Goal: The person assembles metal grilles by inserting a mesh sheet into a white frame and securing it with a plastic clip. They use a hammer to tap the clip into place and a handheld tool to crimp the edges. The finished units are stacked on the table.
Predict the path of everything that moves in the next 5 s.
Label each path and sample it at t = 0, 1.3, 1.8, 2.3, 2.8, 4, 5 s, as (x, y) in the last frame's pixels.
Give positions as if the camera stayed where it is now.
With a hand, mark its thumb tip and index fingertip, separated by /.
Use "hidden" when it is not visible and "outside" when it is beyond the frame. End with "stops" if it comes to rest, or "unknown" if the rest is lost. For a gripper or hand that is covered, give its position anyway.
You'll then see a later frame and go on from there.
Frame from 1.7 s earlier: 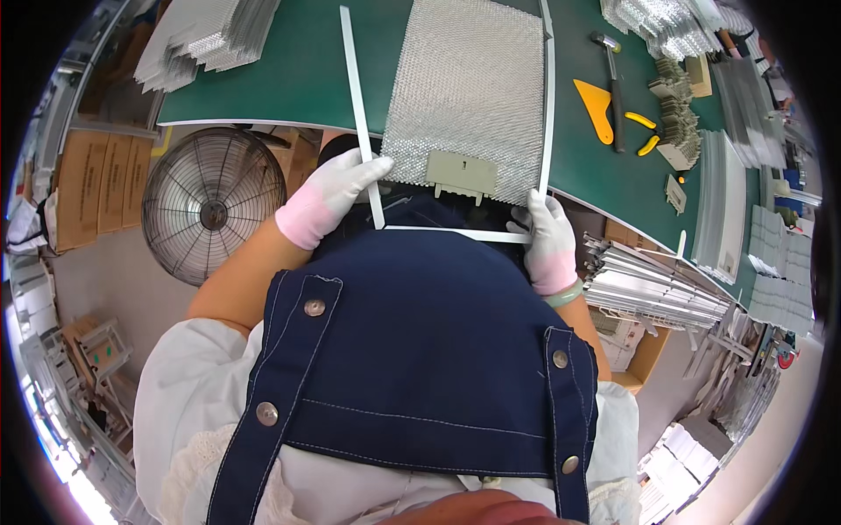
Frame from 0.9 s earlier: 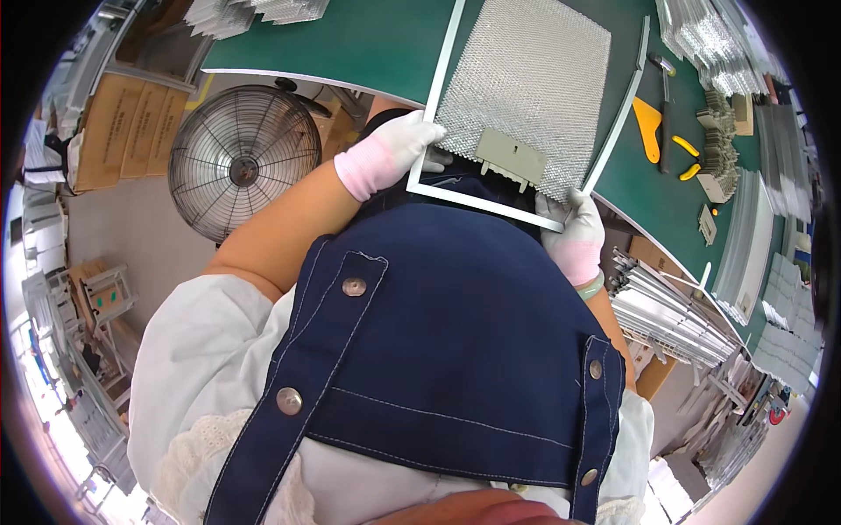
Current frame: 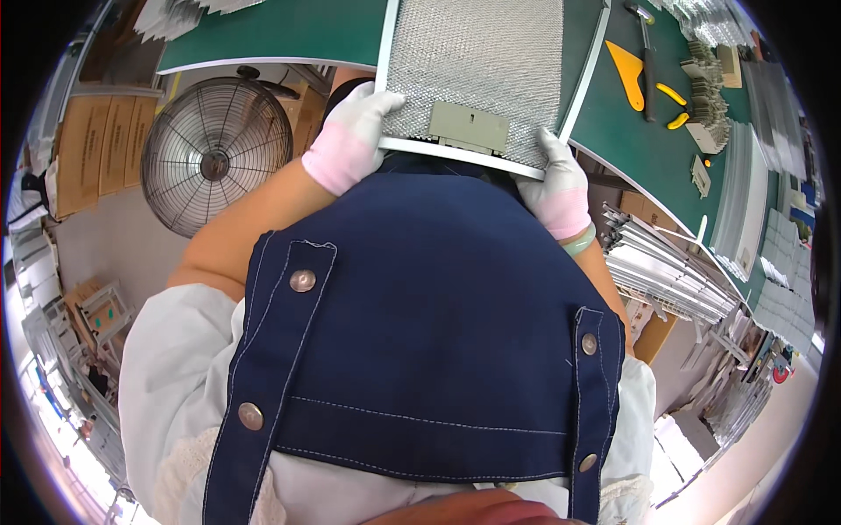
silver mesh sheet with clip: (476, 63) (495, 73) (495, 86) (536, 32) outside (503, 86) (482, 122)
white metal frame: (463, 155) (469, 155) (496, 89) (537, 35) outside (513, 81) (492, 119)
left hand: (401, 91)/(408, 84) (425, 83)/(433, 88) (423, 82)/(424, 87) outside outside (419, 132)/(427, 106) (572, 81)/(540, 53)
right hand: (545, 134)/(535, 123) (558, 138)/(543, 135) (573, 138)/(560, 136) (584, 148)/(584, 112) (590, 144)/(594, 99) (606, 120)/(597, 85) (626, 109)/(627, 116)

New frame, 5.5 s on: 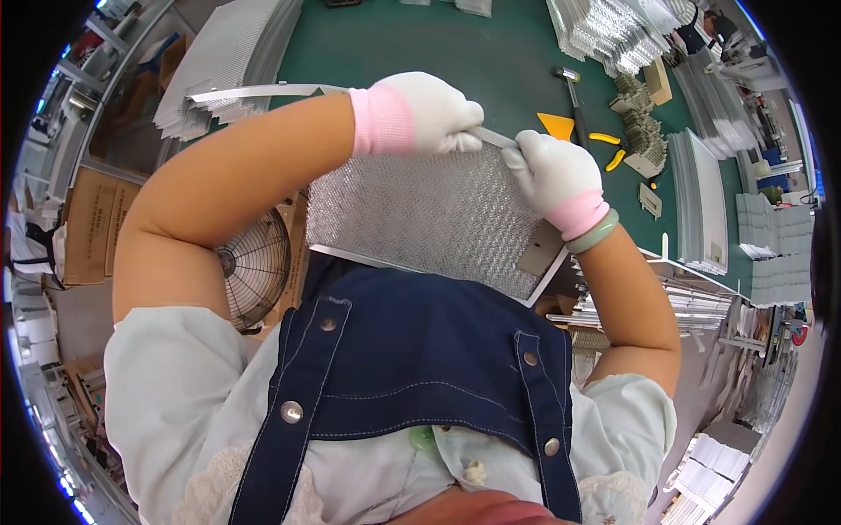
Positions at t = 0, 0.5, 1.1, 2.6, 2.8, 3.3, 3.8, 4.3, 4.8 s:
silver mesh sheet with clip: (427, 210) (449, 215) (463, 203) (466, 219) (465, 222) (487, 218) (480, 220) (472, 214) (464, 211)
white metal frame: (431, 203) (449, 210) (464, 200) (472, 217) (471, 220) (491, 217) (482, 218) (474, 212) (466, 208)
yellow plastic scraper: (556, 126) (556, 126) (556, 126) (530, 179) (532, 191) (596, 157) stops
left hand: (474, 147)/(453, 126) (489, 154)/(471, 134) (475, 137)/(453, 124) (508, 151)/(488, 142) (505, 152)/(487, 144) (513, 144)/(500, 136) (500, 146)/(484, 139) (498, 143)/(483, 133) (460, 131)/(450, 129)
right hand: (505, 151)/(528, 155) (526, 164)/(546, 168) (546, 164)/(552, 162) (517, 203)/(534, 187) (503, 225)/(520, 198) (527, 152)/(537, 156) (529, 163)/(550, 178) (504, 142)/(520, 150) (487, 140)/(501, 147)

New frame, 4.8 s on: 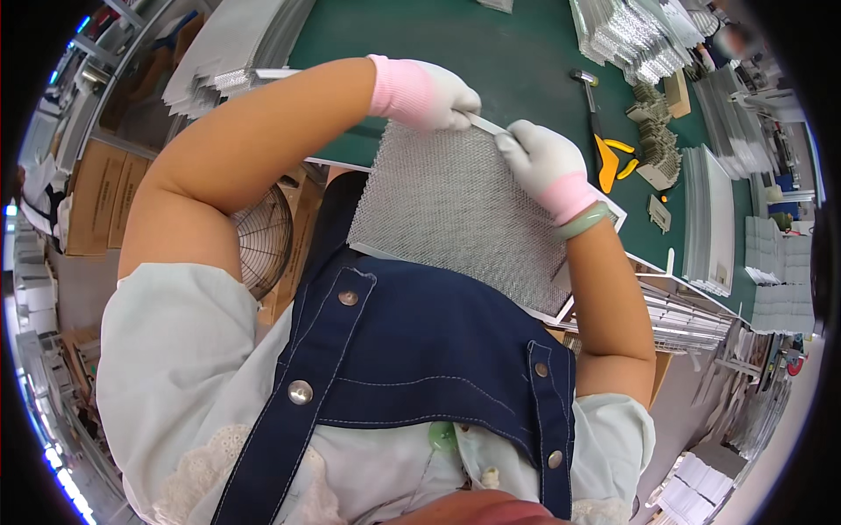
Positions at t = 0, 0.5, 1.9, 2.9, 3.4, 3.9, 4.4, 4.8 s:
silver mesh sheet with clip: (467, 210) (458, 213) (525, 242) (557, 58) (548, 31) (549, 24) (548, 14) (540, 114)
white metal frame: (469, 207) (460, 210) (525, 242) (557, 58) (548, 31) (549, 24) (548, 14) (540, 114)
left hand: (468, 128)/(459, 125) (434, 132)/(420, 123) (449, 143)/(461, 126) (492, 30)/(498, 18) outside outside outside (522, 4)/(535, 6)
right hand: (495, 139)/(510, 147) (487, 147)/(502, 150) (535, 162)/(531, 154) (528, 169)/(536, 145) (677, 35)/(675, 22) (654, 29)/outside (638, 3)/outside (647, 84)/(640, 52)

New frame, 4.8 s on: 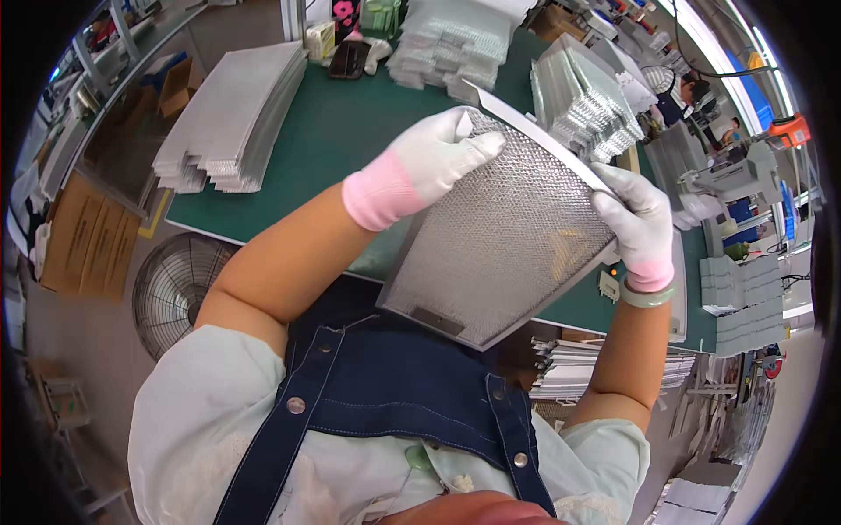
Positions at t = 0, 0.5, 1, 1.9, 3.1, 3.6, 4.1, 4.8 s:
silver mesh sheet with clip: (499, 239) (493, 256) (495, 256) (484, 262) (476, 268) (544, 236) (471, 154) (494, 149)
white metal frame: (499, 239) (493, 256) (495, 256) (484, 262) (476, 268) (544, 236) (479, 151) (501, 149)
left hand: (494, 141)/(504, 136) (494, 154)/(477, 107) (496, 176)/(496, 135) (478, 193)/(474, 158) (480, 202)/(486, 158) (521, 199)/(538, 145) (539, 286)/(546, 225) (533, 266)/(533, 238)
right hand: (594, 200)/(592, 169) (572, 222)/(571, 196) (576, 227)/(576, 202) (520, 206)/(532, 184) (521, 207)/(532, 184) (600, 220)/(612, 199) (508, 272)/(514, 256) (549, 220)/(566, 215)

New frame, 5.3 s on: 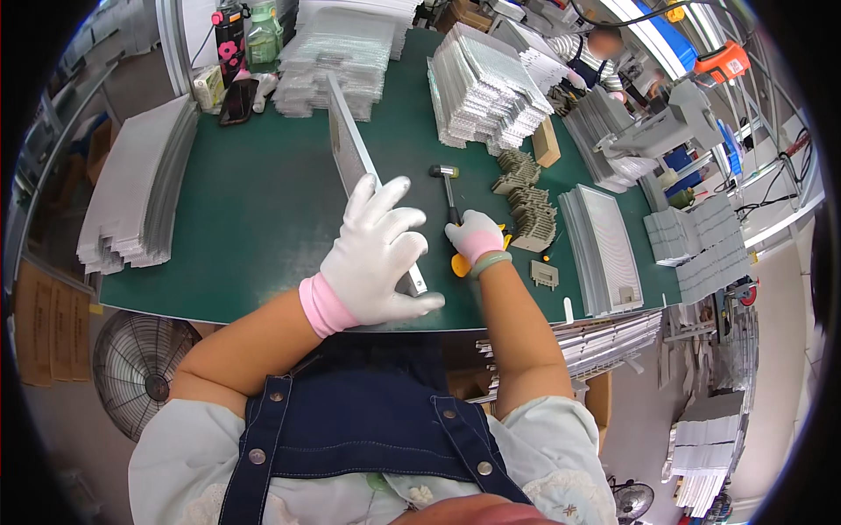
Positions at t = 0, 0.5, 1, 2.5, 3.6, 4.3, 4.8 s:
silver mesh sheet with clip: (351, 164) (340, 172) (339, 175) (325, 205) (353, 187) (360, 194) (370, 194)
white metal frame: (361, 164) (347, 172) (349, 171) (331, 201) (357, 186) (363, 193) (372, 194)
black-handled hammer: (452, 210) (448, 216) (454, 207) (466, 298) (449, 308) stops
grey handheld power screw tool: (677, 125) (677, 125) (677, 125) (677, 125) (586, 54) (585, 196) (566, 124)
left hand: (426, 293)/(415, 253) (412, 295)/(398, 267) (421, 299)/(405, 260) (417, 305)/(396, 268) (446, 285)/(437, 252) (459, 281)/(462, 242) (472, 276)/(480, 242)
right hand: (453, 226)/(465, 230) (465, 214)/(486, 213) (449, 188)/(445, 190) (502, 299)/(485, 261) (698, 7)/outside (736, 129)/(686, 72) (633, 94)/(616, 84)

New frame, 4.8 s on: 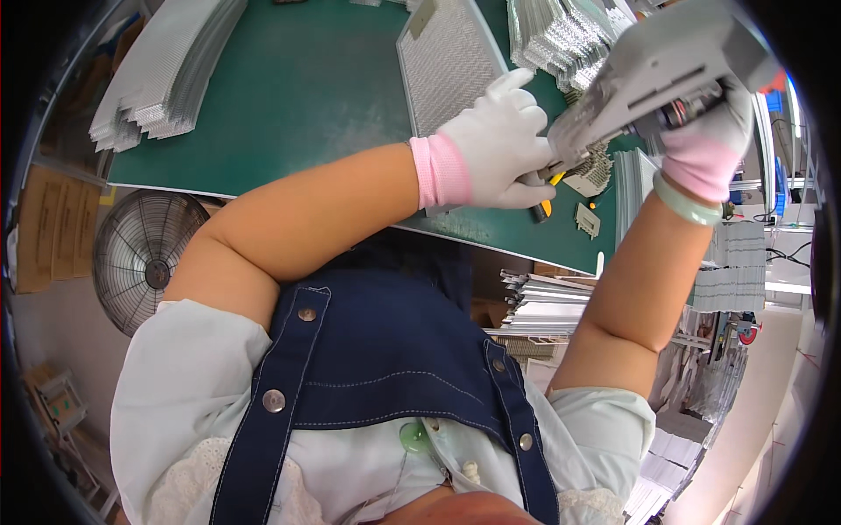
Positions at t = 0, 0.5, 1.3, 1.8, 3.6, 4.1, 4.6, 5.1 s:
silver mesh sheet with clip: (444, 76) (446, 83) (452, 98) (381, 172) (518, 270) stops
white metal frame: (447, 76) (450, 83) (452, 98) (381, 172) (520, 264) stops
grey handheld power screw tool: (670, 72) (671, 80) (673, 106) (670, 131) hidden hidden (671, 172) (636, 175)
left hand: (538, 188)/(553, 155) (543, 182)/(555, 153) (537, 194)/(541, 182) (365, 81)/(352, 70) (503, 219)/(507, 201) (505, 216)/(510, 197) (507, 225)/(518, 202) (520, 233)/(506, 205)
right hand: (731, 79)/(718, 62) (718, 74)/(706, 57) (750, 135)/(741, 115) (752, 154)/(756, 127) unknown

